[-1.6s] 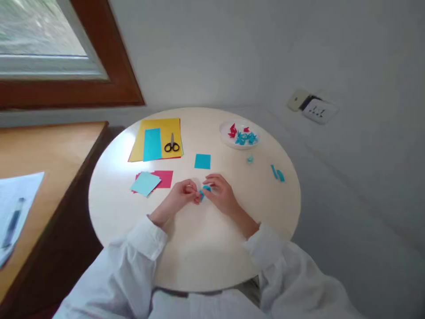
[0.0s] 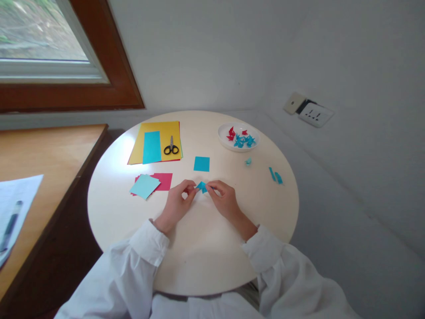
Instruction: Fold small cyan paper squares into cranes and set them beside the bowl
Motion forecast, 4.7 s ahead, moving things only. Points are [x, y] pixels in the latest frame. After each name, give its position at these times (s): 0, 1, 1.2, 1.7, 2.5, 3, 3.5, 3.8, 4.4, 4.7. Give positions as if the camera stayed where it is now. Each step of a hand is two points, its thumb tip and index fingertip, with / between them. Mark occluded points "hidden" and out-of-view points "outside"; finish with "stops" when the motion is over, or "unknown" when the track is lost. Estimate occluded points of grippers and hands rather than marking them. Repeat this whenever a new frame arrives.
right hand: [208, 186]/[205, 188] [204, 191]/[203, 189] [204, 191]/[205, 190] [203, 192]/[202, 193] [202, 193]/[205, 194] [202, 193]/[206, 194] [204, 190]/[207, 186] [205, 189]/[206, 183] [203, 189]/[205, 184] [201, 191]/[204, 189]

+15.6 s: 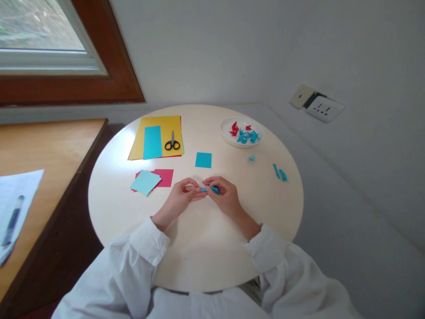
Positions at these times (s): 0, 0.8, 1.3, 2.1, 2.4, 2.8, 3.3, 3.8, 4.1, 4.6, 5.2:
partly folded cyan paper crane: [211, 189] [211, 190] [213, 190] [206, 183] [206, 183] [204, 183] [200, 184] [197, 188] stops

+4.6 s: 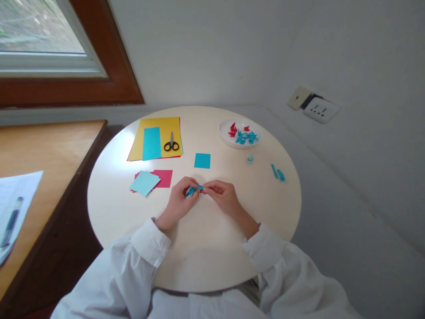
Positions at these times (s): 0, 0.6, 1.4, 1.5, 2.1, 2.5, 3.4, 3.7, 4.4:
partly folded cyan paper crane: [195, 190] [196, 189] [196, 189] [196, 189] [195, 189] [197, 188] [199, 181] [200, 179] [202, 166]
left hand: [201, 189]/[199, 190] [203, 188]/[197, 190] [200, 186]/[195, 187] [199, 186]/[195, 187] [200, 187]/[196, 188] [199, 186]/[194, 186] [199, 184]/[193, 179] [197, 181]/[197, 181] [204, 169]/[197, 164]
right hand: [203, 190]/[203, 189] [203, 189]/[205, 189] [203, 188]/[205, 190] [202, 189]/[206, 190] [201, 190]/[206, 187] [204, 186]/[204, 181] [205, 183]/[207, 178] [205, 181]/[205, 177] [207, 169]/[206, 165]

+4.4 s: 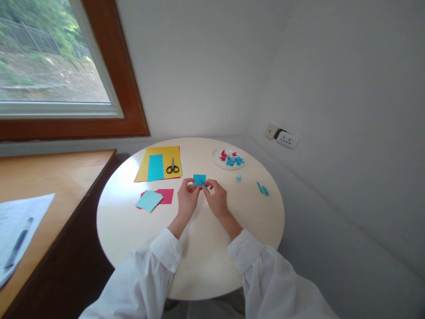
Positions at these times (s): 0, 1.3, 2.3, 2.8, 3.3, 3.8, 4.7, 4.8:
left hand: [202, 185]/[196, 182] [197, 186]/[196, 184] [201, 191]/[200, 189] [202, 190]/[202, 191] [201, 189]/[202, 188] stops

